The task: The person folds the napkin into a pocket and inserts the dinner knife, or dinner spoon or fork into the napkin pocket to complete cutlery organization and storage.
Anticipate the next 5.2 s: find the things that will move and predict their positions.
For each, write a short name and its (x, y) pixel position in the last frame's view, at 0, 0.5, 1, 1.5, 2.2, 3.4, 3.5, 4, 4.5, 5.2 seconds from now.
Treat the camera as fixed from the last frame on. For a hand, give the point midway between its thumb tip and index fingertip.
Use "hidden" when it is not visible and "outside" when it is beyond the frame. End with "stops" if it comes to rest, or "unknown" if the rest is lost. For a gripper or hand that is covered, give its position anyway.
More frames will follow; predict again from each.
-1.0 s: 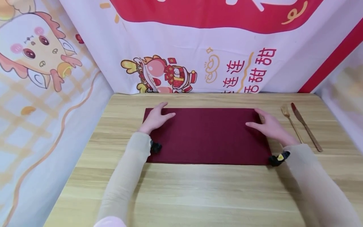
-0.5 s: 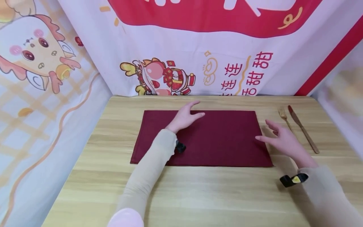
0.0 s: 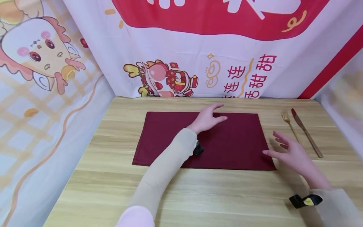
burgundy cloth napkin: (204, 140) (204, 140) (204, 140) (203, 139) (204, 139) (223, 143) (230, 145) (249, 149) (231, 148) (211, 143)
left hand: (222, 110) (229, 110) (234, 114) (248, 118) (254, 121) (249, 115) (253, 116) (255, 114) (233, 102) (198, 101)
right hand: (265, 140) (267, 148) (265, 153) (263, 154) (263, 153) (288, 146) (296, 145) (315, 143) (270, 158) (227, 156)

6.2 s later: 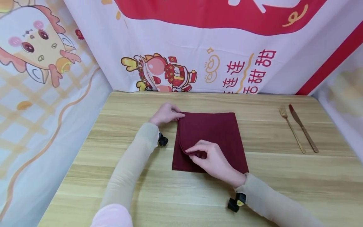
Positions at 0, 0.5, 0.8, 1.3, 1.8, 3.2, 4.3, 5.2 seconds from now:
burgundy cloth napkin: (209, 137) (208, 139) (207, 141) (207, 136) (207, 142) (208, 147) (204, 134) (201, 131)
left hand: (181, 114) (180, 112) (180, 113) (181, 111) (179, 109) (185, 113) (177, 104) (175, 103)
right hand: (185, 154) (180, 155) (173, 163) (183, 153) (224, 103) (226, 122) (227, 108) (223, 105)

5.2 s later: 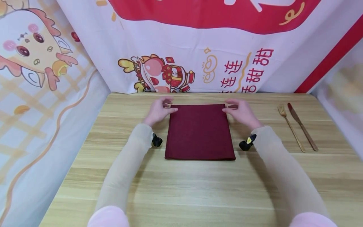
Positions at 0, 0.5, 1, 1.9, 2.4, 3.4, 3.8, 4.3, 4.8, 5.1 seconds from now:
left hand: (172, 104) (176, 113) (178, 136) (171, 155) (172, 158) (172, 121) (173, 104) (174, 103) (172, 108) (172, 109)
right hand: (221, 105) (223, 114) (223, 131) (227, 159) (229, 161) (230, 148) (231, 151) (231, 153) (231, 156) (231, 156)

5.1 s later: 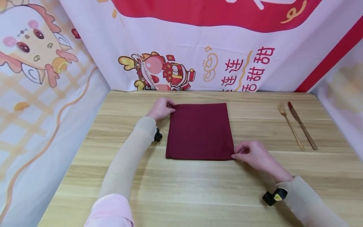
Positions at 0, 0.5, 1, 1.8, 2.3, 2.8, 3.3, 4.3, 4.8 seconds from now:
burgundy cloth napkin: (200, 131) (201, 131) (204, 130) stops
left hand: (173, 107) (170, 108) (166, 115) (170, 142) (172, 156) (193, 136) (217, 128) (232, 149) (232, 154)
right hand: (231, 155) (236, 144) (241, 130) (235, 110) (229, 103) (233, 110) (239, 130) (237, 154) (235, 151)

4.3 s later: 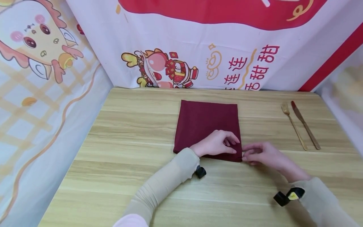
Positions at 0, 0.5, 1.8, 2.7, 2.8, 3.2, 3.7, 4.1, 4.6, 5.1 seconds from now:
left hand: (234, 147) (234, 153) (226, 135) (214, 118) (211, 116) (198, 107) (188, 101) (183, 101) (182, 106) (179, 108)
right hand: (239, 153) (237, 149) (235, 152) (240, 157) (240, 157) (241, 157) (243, 158) (243, 158) (245, 154) (252, 131)

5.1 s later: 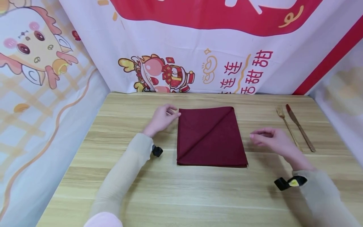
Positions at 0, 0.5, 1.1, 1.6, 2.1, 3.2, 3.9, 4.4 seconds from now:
left hand: (176, 111) (176, 139) (174, 161) (174, 162) (174, 164) (171, 158) (177, 118) (177, 109)
right hand: (248, 134) (239, 123) (229, 127) (229, 110) (227, 108) (231, 103) (206, 125) (185, 150)

